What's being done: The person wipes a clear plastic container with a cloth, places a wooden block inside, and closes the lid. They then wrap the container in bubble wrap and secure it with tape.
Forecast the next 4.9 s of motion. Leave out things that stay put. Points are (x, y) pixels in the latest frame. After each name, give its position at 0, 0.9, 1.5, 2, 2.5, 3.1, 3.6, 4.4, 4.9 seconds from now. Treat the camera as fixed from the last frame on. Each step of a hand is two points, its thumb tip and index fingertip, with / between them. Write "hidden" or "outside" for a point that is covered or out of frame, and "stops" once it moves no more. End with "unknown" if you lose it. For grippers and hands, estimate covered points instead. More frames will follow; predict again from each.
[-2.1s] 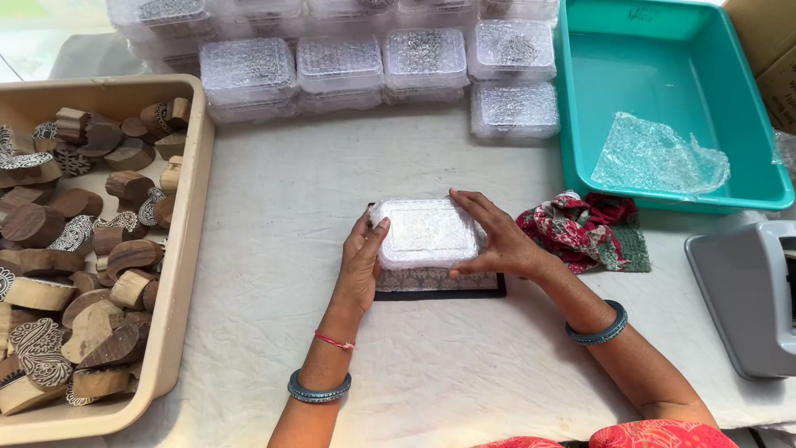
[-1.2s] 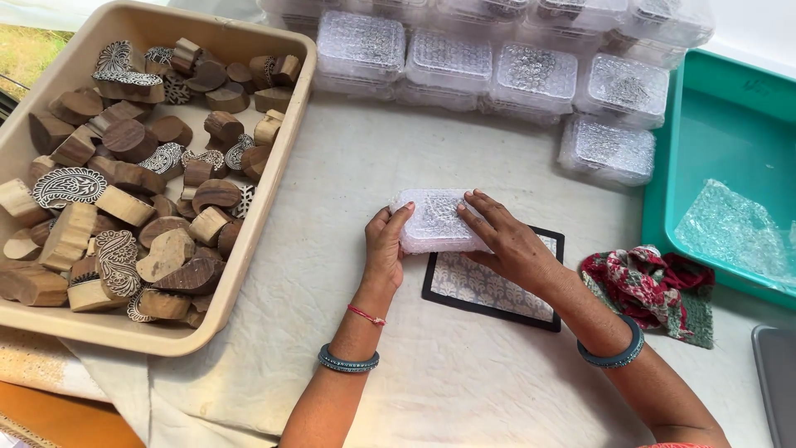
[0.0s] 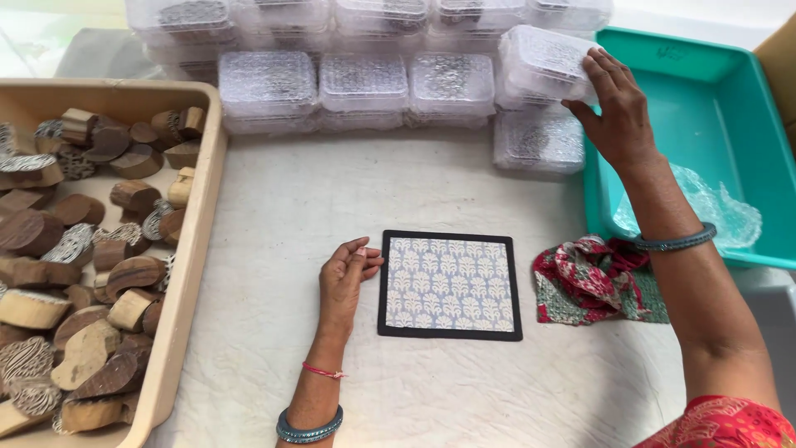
bubble-wrapped plastic container: (550, 65) (254, 60) (253, 60) (252, 69) (252, 69) (252, 69) hidden hidden hidden
red and green patterned cloth: (595, 281) (595, 281) (595, 281) (595, 281) (595, 281) (576, 272) (526, 227) (488, 239) (500, 255)
left hand: (362, 248)/(370, 240) (375, 251)/(380, 242) (375, 252)/(380, 246) (375, 249)/(381, 244) (359, 252)/(362, 243) (366, 247)/(366, 236) (381, 282)/(368, 255) outside outside
right hand: (565, 102)/(586, 61) (297, 89)/(277, 44) (291, 93)/(275, 51) (308, 105)/(302, 67) (458, 293)/(452, 275) (585, 284)/(591, 260) (523, 249)/(514, 226) (495, 249)/(488, 237) (507, 268)/(504, 247)

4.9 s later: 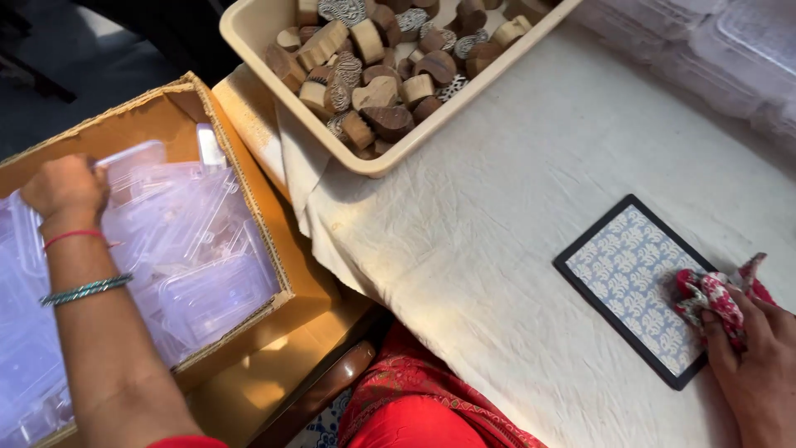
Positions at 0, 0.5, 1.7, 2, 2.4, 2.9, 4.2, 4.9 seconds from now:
red and green patterned cloth: (719, 299) (755, 295) (774, 239) (794, 221) (778, 222) (770, 229) (723, 225) (762, 275)
clear plastic container with hinged lid: (81, 199) (466, 139) (684, 265) (671, 271) (697, 261) (675, 261) (681, 246) (711, 233)
left hand: (99, 167)/(86, 165) (463, 69)/(460, 81) (697, 202)/(712, 221) (687, 200)/(701, 224) (699, 199)/(727, 209) (697, 203)/(719, 231) (689, 187)/(703, 225) (702, 188)/(722, 188)
right hand: (710, 317)/(730, 297) (724, 301)/(749, 271) (708, 240)/(731, 214) (720, 222)/(750, 197) (740, 237)/(769, 214) (704, 245)/(736, 210) (665, 253)/(678, 221) (767, 308)/(776, 274)

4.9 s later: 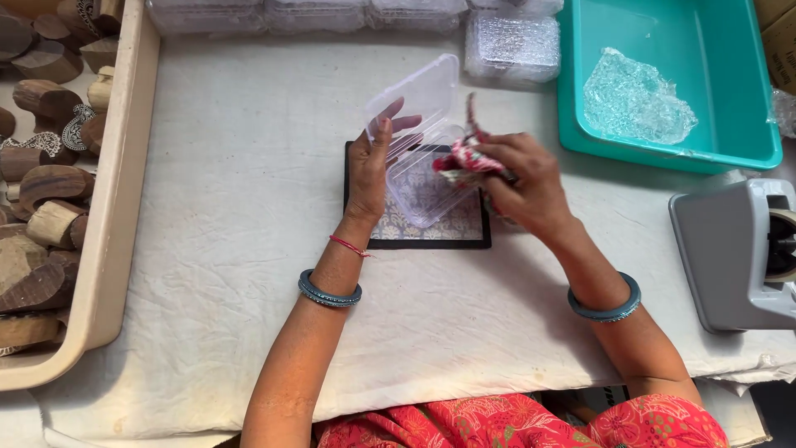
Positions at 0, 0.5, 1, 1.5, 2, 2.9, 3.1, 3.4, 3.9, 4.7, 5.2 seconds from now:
red and green patterned cloth: (470, 156) (441, 183) (422, 180) (421, 192) (436, 168) (482, 168) (477, 195) (474, 208) (530, 97) (421, 149) (458, 194)
clear plastic container with hinged lid: (423, 147) (412, 133) (410, 125) (404, 130) (406, 117) (396, 133) (419, 154) (435, 184) (448, 184) (435, 202) (424, 193)
left hand: (386, 122)/(403, 105) (382, 117)/(409, 121) (385, 117)/(411, 110) (369, 100)/(398, 108) (379, 94)/(408, 105) (345, 111)/(374, 118) (374, 120)/(399, 132) (425, 151)/(421, 145) (430, 171)/(428, 165) (413, 162)/(369, 102) (414, 166)/(394, 116)
right hand: (491, 172)/(477, 145) (422, 213)/(403, 181) (427, 195)/(423, 177) (435, 202)/(414, 174) (443, 202)/(433, 159) (505, 156)/(488, 141) (498, 149)/(477, 142) (469, 158)/(451, 162) (563, 66)/(549, 62) (432, 170)/(409, 138) (481, 216)/(452, 200)

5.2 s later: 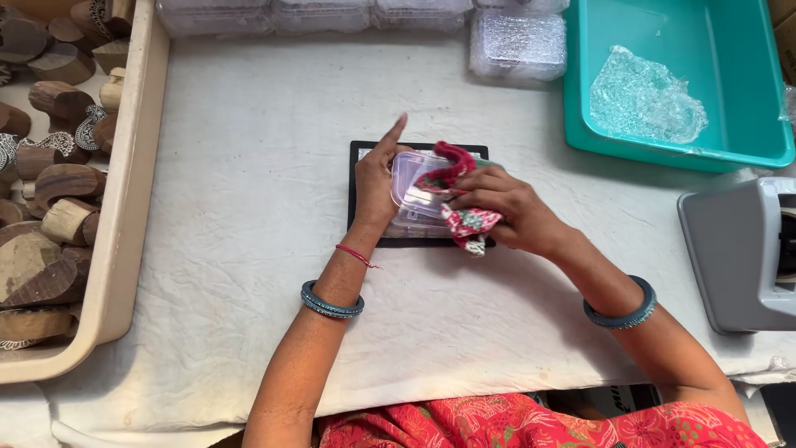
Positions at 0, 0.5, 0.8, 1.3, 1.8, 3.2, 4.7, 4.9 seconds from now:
red and green patterned cloth: (463, 193) (431, 175) (413, 168) (528, 144) (447, 190) (470, 156) (468, 202) (527, 174)
clear plastic container with hinged lid: (429, 193) (420, 206) (410, 205) (426, 144) (438, 173) (417, 118) (456, 164) (438, 192)
left hand: (419, 166)/(400, 117) (416, 163)/(418, 145) (422, 157)/(395, 105) (402, 139)/(401, 126) (413, 146)/(410, 134) (399, 142)/(401, 128) (427, 152)/(431, 120) (422, 160)/(420, 121)
right hand: (486, 216)/(456, 199) (429, 212)/(408, 193) (426, 190)/(402, 162) (538, 116)/(532, 108) (467, 127)/(431, 136) (446, 192)/(454, 163) (488, 140)/(480, 127) (533, 137)/(527, 125)

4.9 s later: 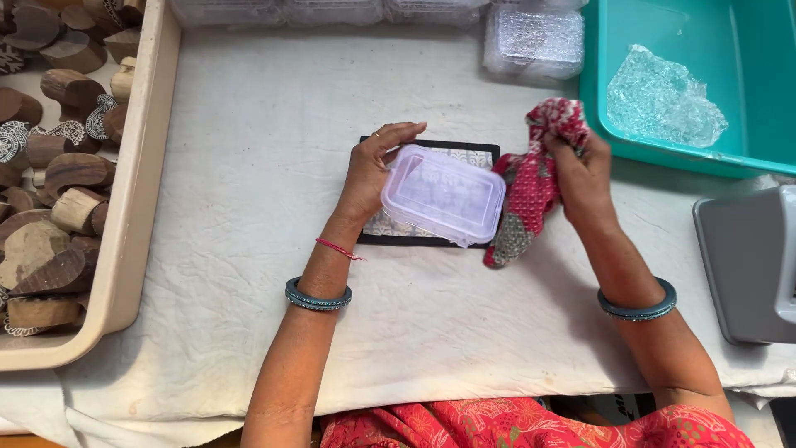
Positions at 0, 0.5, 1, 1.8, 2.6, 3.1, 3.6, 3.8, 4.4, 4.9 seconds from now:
red and green patterned cloth: (535, 177) (451, 175) (450, 149) (575, 206) (589, 216) stops
clear plastic container with hinged lid: (443, 195) (415, 187) (429, 195) (432, 178) (439, 166) (433, 160) (446, 160) (442, 150) stops
left hand: (427, 163)/(425, 122) (402, 166)/(397, 127) (390, 162)/(360, 104) (394, 155)/(368, 110) (390, 163)/(400, 124) (389, 157)/(400, 139) (368, 137)/(375, 123) (368, 134)/(368, 114) (63, 82)/(62, 71) (109, 132)/(90, 88)
right hand: (541, 139)/(535, 127) (440, 216)/(418, 175) (451, 171)/(447, 155) (557, 203)/(561, 166) (461, 122)/(475, 101) (457, 167)/(456, 139) (466, 159)/(473, 132) (475, 161)/(481, 134) (492, 172)/(496, 150) (492, 178)/(490, 160)

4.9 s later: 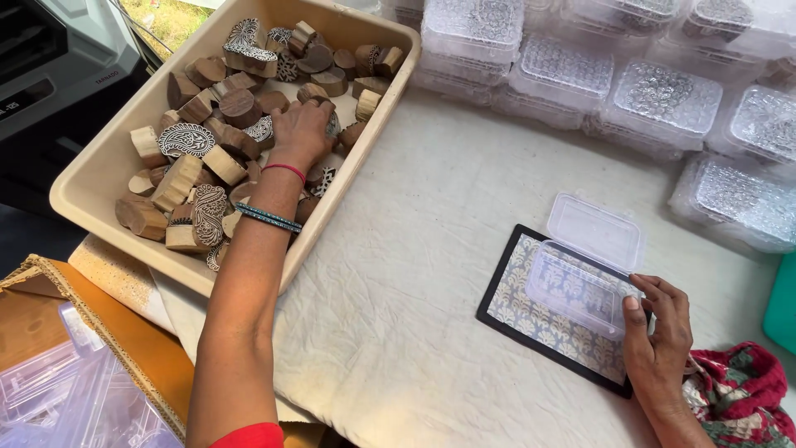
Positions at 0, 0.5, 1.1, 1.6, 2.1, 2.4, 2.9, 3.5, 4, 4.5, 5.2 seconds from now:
red and green patterned cloth: (736, 396) (736, 396) (736, 396) (736, 396) (736, 396) (736, 396) (736, 396) (673, 344) (656, 350) (648, 375) (705, 356)
paisley-carved wooden block: (369, 60) (369, 60) (370, 51) (351, 63) (435, 104) (521, 216) (580, 272) (623, 342) (621, 359) (634, 371) (652, 388)
left hand: (328, 147)/(331, 115) (347, 137)/(352, 106) (372, 70)/(364, 41) (339, 70)/(336, 38) (408, 113)/(412, 95) (493, 184)/(521, 185) (557, 242)/(581, 241) (607, 315)/(629, 310) (623, 329)/(653, 322) (652, 401)/(669, 312) (648, 363)/(657, 357)
right hand: (630, 298)/(633, 279) (625, 297)/(627, 280) (624, 296)/(625, 279) (617, 291)/(618, 277) (616, 287)/(621, 270) (617, 286)/(628, 268) (635, 329)/(661, 296) (670, 358)/(692, 339) (666, 374)/(683, 357) (660, 411)/(668, 390) (713, 358)/(707, 354)

